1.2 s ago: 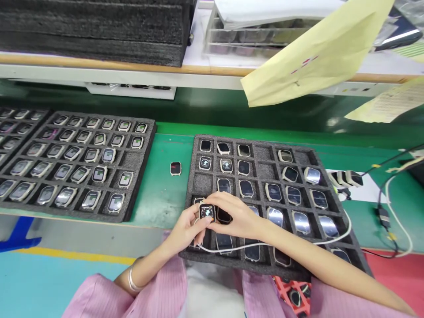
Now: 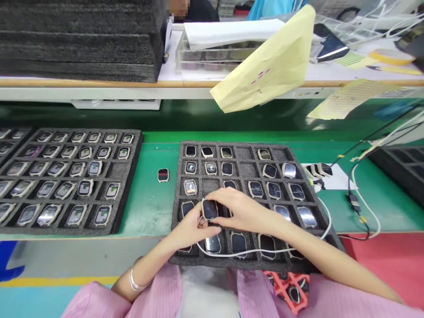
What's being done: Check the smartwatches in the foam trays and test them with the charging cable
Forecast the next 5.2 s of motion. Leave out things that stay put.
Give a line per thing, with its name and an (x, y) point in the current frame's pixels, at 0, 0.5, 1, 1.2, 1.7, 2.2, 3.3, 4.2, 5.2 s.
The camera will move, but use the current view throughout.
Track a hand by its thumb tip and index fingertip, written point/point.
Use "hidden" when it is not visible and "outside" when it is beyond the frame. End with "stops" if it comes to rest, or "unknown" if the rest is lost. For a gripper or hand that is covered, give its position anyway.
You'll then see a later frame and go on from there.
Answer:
black charging dock with white cable: (207, 216) (206, 217) (206, 218) (206, 218) (209, 217) (229, 214) (225, 212) (225, 216) (224, 210)
square silver smartwatch: (210, 209) (207, 211) (206, 213) (207, 213) (214, 192) stops
square silver smartwatch: (230, 185) (230, 185) (230, 185) (230, 185) (234, 189) (239, 192) (226, 207) (226, 212) (237, 191)
left hand: (221, 227)/(215, 209) (215, 213)/(212, 210) (214, 215)/(213, 211) (214, 215)/(214, 210) (219, 233)/(217, 220) (244, 228)/(235, 217) (239, 217)/(230, 209) (236, 220)/(230, 217) (238, 228)/(230, 212)
right hand: (215, 214)/(207, 201) (210, 218)/(202, 206) (210, 220)/(203, 207) (210, 221)/(202, 208) (219, 197)/(216, 181) (237, 204)/(239, 188) (230, 214)/(222, 201) (231, 223)/(223, 207) (235, 201)/(232, 186)

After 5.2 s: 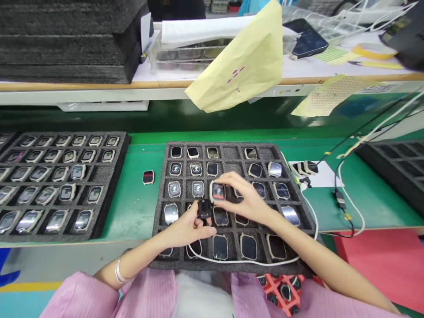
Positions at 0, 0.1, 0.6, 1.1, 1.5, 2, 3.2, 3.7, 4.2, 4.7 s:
black charging dock with white cable: (205, 209) (205, 209) (224, 204) (224, 216) (222, 214) (223, 216) (241, 210) (236, 212) (235, 218) (236, 220)
square silver smartwatch: (239, 192) (240, 191) (242, 189) (226, 209) (223, 208) (224, 211) (242, 192) stops
square silver smartwatch: (259, 189) (259, 189) (259, 189) (259, 189) (259, 189) (259, 189) (262, 191) (238, 207) (237, 214) (238, 215)
left hand: (215, 228)/(211, 212) (217, 229)/(212, 212) (235, 222)/(228, 209) (238, 234)/(235, 208) (236, 213)/(229, 210) (234, 216)/(230, 213) (255, 228)/(247, 214) (252, 221)/(243, 213) (248, 221)/(242, 216) (249, 223)/(243, 217)
right hand: (215, 201)/(212, 186) (218, 194)/(216, 180) (239, 197)/(238, 185) (225, 218)/(221, 202) (220, 217)/(218, 199) (221, 223)/(220, 202) (260, 199)/(263, 188) (236, 217)/(236, 203) (238, 222)/(237, 208) (239, 226)/(238, 210)

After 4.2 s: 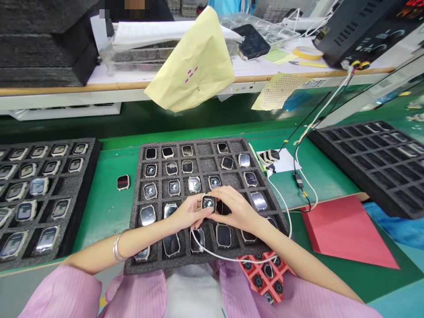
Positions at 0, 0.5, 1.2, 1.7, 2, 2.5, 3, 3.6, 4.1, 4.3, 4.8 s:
black charging dock with white cable: (207, 208) (208, 209) (217, 205) (223, 207) (222, 207) (222, 208) (222, 210) (223, 215) (226, 217) hidden hidden
black foam tray of smartwatches: (205, 195) (205, 195) (205, 195) (205, 195) (205, 195) (205, 195) (205, 195) (205, 195) (205, 195) (206, 198) (200, 184)
square silver smartwatch: (209, 203) (210, 204) (238, 180) stops
square silver smartwatch: (250, 178) (250, 178) (252, 179) (226, 201) (222, 202) (221, 204) (221, 207) (222, 210) (224, 212) (254, 179) (247, 167)
left hand: (216, 208)/(214, 205) (218, 210)/(215, 206) (228, 217)/(221, 209) (236, 224)/(234, 204) (236, 209)/(228, 205) (233, 208)/(229, 205) (232, 211)/(228, 207) (234, 215)/(227, 212) (236, 223)/(231, 208) (242, 279)/(239, 226) (211, 241)/(225, 219)
right hand: (209, 211)/(208, 198) (210, 215)/(209, 200) (250, 184)/(247, 174) (228, 209)/(227, 194) (221, 212)/(220, 196) (220, 215)/(220, 197) (221, 219)/(222, 199) (224, 224)/(223, 203) (231, 223)/(230, 203) (254, 190)/(254, 176) (256, 201)/(250, 188)

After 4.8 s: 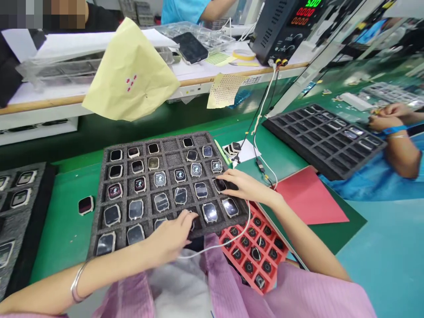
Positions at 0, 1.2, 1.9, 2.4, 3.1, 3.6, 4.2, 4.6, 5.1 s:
square silver smartwatch: (221, 185) (181, 187) (184, 192) (219, 175) (217, 176) stops
square silver smartwatch: (201, 190) (201, 190) (201, 190) (201, 190) (196, 181) (169, 189) (169, 191) (170, 189) (166, 185)
left hand: (185, 240)/(196, 215) (188, 189)/(187, 190) (189, 195)/(188, 196) (192, 194)/(189, 195) (189, 209)/(188, 198) (187, 195)/(185, 195) (185, 196)/(187, 195) (186, 192)/(184, 195) (179, 184)/(181, 197)
right hand: (222, 191)/(215, 180) (182, 197)/(177, 185) (183, 202)/(179, 187) (217, 180)/(216, 170) (193, 194)/(196, 180) (180, 198)/(177, 186) (180, 204)/(178, 187) (181, 203)/(178, 186) (176, 192)/(177, 183)

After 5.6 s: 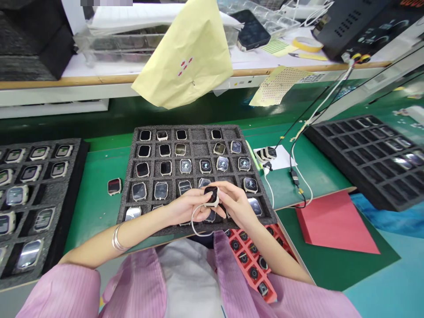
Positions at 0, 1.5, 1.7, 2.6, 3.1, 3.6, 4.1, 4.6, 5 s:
black charging dock with white cable: (210, 201) (208, 202) (210, 203) (213, 211) (214, 213) (209, 205) stops
square silver smartwatch: (211, 195) (210, 197) (211, 198) (214, 207) (215, 209) (211, 201) stops
left hand: (215, 194)/(217, 204) (219, 205)/(215, 195) (220, 207)/(219, 196) (219, 215)/(222, 208) (217, 217)/(218, 213) (219, 208)/(218, 200) (218, 208)/(218, 199) (216, 205)/(216, 199) (216, 206)/(214, 199)
right hand: (217, 192)/(211, 185) (209, 203)/(207, 191) (212, 203)/(209, 191) (223, 204)/(214, 196) (223, 212)/(216, 197) (215, 209)/(210, 191) (209, 211)/(208, 191) (215, 210)/(210, 187) (217, 202)/(209, 192)

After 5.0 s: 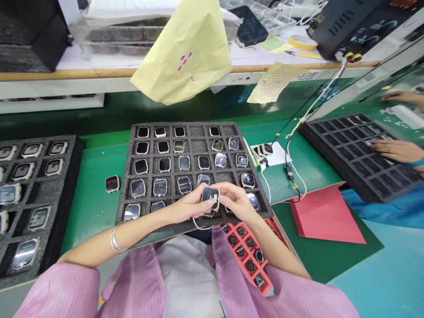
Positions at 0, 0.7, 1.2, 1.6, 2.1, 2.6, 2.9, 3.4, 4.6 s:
black charging dock with white cable: (209, 201) (211, 198) (208, 197) (208, 199) (211, 204) (213, 204) (212, 198) (190, 192) (186, 201)
square silver smartwatch: (211, 197) (214, 193) (209, 189) (209, 192) (213, 200) (215, 200) (227, 190) hidden (225, 179)
square silver smartwatch: (203, 180) (203, 180) (203, 180) (203, 180) (203, 180) (203, 180) (203, 180) (203, 182) (186, 197)
left hand: (216, 201)/(214, 195) (217, 199)/(214, 193) (213, 193)/(212, 193) (212, 193)/(212, 196) (216, 207)/(213, 201) (218, 208)/(215, 199) (223, 216)/(221, 199) (196, 203)/(192, 201) (194, 203)/(193, 200)
right hand: (217, 197)/(209, 188) (215, 204)/(213, 184) (212, 198)/(207, 182) (217, 190)/(206, 182) (223, 198)/(211, 188) (215, 212)/(211, 187) (222, 197)/(222, 181) (205, 189)/(207, 178) (186, 208)/(183, 189)

